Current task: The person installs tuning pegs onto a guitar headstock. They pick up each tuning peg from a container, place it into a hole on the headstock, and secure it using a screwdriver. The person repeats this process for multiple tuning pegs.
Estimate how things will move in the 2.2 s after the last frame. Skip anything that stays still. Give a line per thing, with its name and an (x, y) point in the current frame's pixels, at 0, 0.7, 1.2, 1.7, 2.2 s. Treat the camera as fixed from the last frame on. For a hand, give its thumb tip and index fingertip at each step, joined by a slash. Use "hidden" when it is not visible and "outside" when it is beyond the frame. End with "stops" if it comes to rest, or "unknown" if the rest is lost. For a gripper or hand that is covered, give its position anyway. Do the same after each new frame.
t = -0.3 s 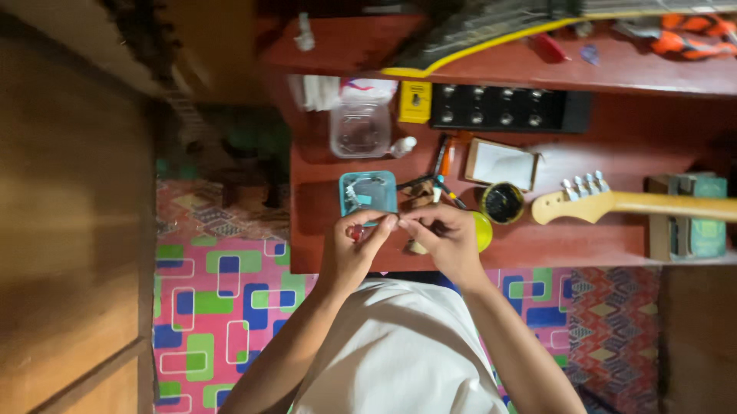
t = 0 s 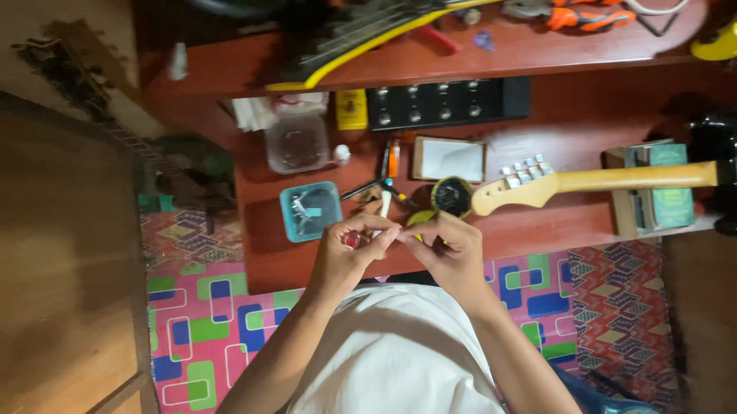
red-handled screwdriver: (351, 239) (534, 231) (524, 231) (504, 208) (498, 208)
tiny metal screw: (400, 231) (586, 220) (572, 205) hidden hidden
left hand: (399, 235)/(398, 227) (573, 225)/(562, 221) (553, 211)/(548, 213) (514, 195)/(517, 182) (504, 199)/(512, 185)
right hand: (402, 235)/(402, 231) (604, 223)/(614, 226) (577, 207)/(580, 204) (535, 192)/(534, 187) (527, 196)/(528, 192)

